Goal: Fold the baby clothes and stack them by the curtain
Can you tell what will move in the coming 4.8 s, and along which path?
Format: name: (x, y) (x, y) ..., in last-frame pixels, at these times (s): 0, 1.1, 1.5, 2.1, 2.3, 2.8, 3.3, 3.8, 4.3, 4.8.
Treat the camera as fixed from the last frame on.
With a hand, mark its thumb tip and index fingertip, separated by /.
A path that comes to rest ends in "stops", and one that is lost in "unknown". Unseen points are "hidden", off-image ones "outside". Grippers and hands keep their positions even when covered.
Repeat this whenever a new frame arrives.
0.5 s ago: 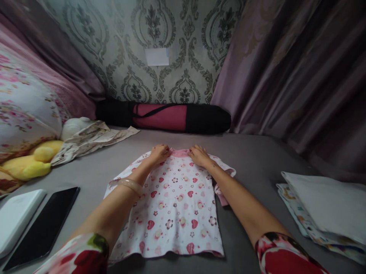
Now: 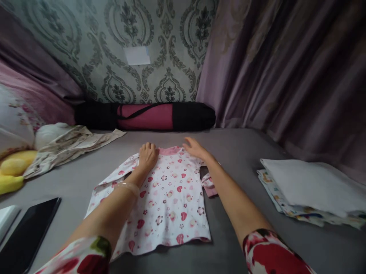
left hand: (158, 149)/(155, 149) (196, 160)/(195, 154) (197, 160)/(196, 153) (199, 161)/(197, 153) (199, 160)/(197, 153) (200, 161)/(197, 153) (199, 159)/(196, 152) (195, 159)/(194, 151) (201, 161)/(196, 152) (202, 159)/(196, 152)
right hand: (185, 145)/(184, 140) (216, 177)/(210, 178) (234, 158)/(231, 159) (238, 156)/(239, 155) (242, 154)/(247, 150) (249, 160)/(240, 160) (246, 162)/(242, 158) (200, 162)/(198, 154) (215, 158)/(216, 152) (233, 157)/(235, 154)

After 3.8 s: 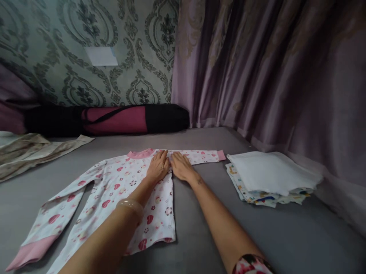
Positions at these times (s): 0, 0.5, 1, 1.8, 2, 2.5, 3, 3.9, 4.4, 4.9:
white baby shirt with pink hearts: (129, 194) (129, 194) (129, 194) (129, 194) (125, 201) (119, 203) (133, 196) (134, 193) (138, 194) (127, 198)
left hand: (167, 159)/(168, 152) (173, 160)/(170, 152) (174, 159)/(171, 152) (46, 215)/(33, 220) (57, 217)/(39, 226) outside/(13, 176) (7, 198)/(13, 195) (10, 181)/(10, 175) outside (101, 165)/(112, 158)
right hand: (172, 161)/(171, 154) (188, 156)/(190, 151) (205, 153)/(208, 151) (177, 150)/(178, 144) (135, 158)/(133, 154) (104, 170)/(108, 161) (95, 175)/(105, 162) (94, 175)/(104, 161) (93, 175)/(104, 162) (106, 169)/(114, 160)

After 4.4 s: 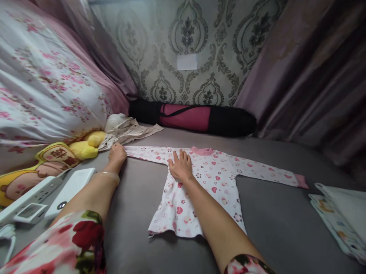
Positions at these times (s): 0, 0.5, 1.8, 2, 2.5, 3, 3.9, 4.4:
white baby shirt with pink hearts: (201, 189) (203, 190) (203, 190) (203, 190) (205, 192) (212, 193) (202, 190) (204, 201)
left hand: (120, 150)/(118, 148) (174, 153)/(180, 149) (213, 176)/(209, 170) (252, 239)/(238, 224) (249, 249)/(245, 248) (266, 245)/(259, 249) (269, 262)/(259, 256) (190, 216)/(190, 211)
right hand: (169, 160)/(175, 151) (180, 158)/(183, 152) (233, 162)/(226, 158) (240, 173)/(230, 168) (240, 174)/(231, 172) (244, 172)/(233, 170) (212, 183)/(212, 171) (216, 204)/(214, 185)

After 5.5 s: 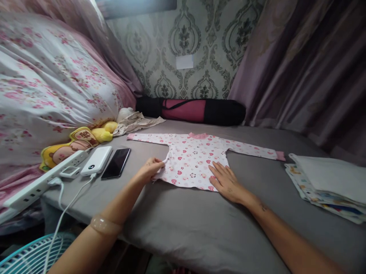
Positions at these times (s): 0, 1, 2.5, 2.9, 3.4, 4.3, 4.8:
left hand: (169, 163)/(163, 165) (157, 169)/(153, 171) (169, 167)/(174, 160) (174, 168)/(172, 159) stops
right hand: (210, 178)/(208, 167) (209, 178)/(205, 175) (175, 134)/(172, 134) (176, 132)/(173, 132) (174, 133)/(172, 133) (167, 131)/(165, 131) (169, 137)/(169, 132)

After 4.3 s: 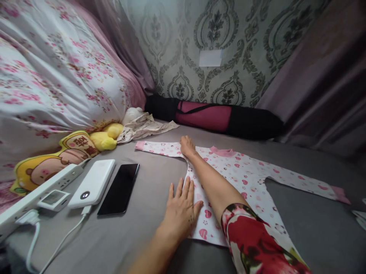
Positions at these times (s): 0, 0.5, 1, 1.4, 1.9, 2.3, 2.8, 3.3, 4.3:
white baby shirt with pink hearts: (228, 193) (226, 193) (226, 193) (226, 193) (226, 193) (226, 193) (226, 193) (226, 193) (214, 191)
left hand: (201, 200)/(193, 182) (199, 201)/(193, 183) (198, 202)/(191, 183) (198, 203)/(191, 183) (196, 200)/(190, 182) (192, 197)/(190, 183) (191, 197)/(191, 184) (205, 209)/(204, 193) (252, 177)/(248, 181)
right hand: (184, 142)/(180, 141) (187, 151)/(186, 144) (184, 153)/(187, 147) (207, 175)/(208, 163) (240, 178)/(241, 167) (251, 214)/(243, 192) (268, 248)/(250, 218) outside/(266, 267) (295, 177)/(285, 175)

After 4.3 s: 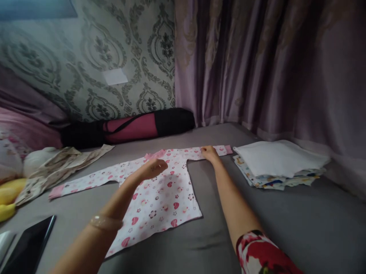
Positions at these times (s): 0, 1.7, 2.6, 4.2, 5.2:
left hand: (166, 167)/(167, 172) (176, 149)/(178, 149) (191, 157)/(181, 148) (130, 158)/(140, 159) unknown
right hand: (203, 150)/(200, 151) (223, 131)/(228, 135) (214, 124)/(218, 126) (154, 130)/(158, 128) (167, 156)/(172, 149)

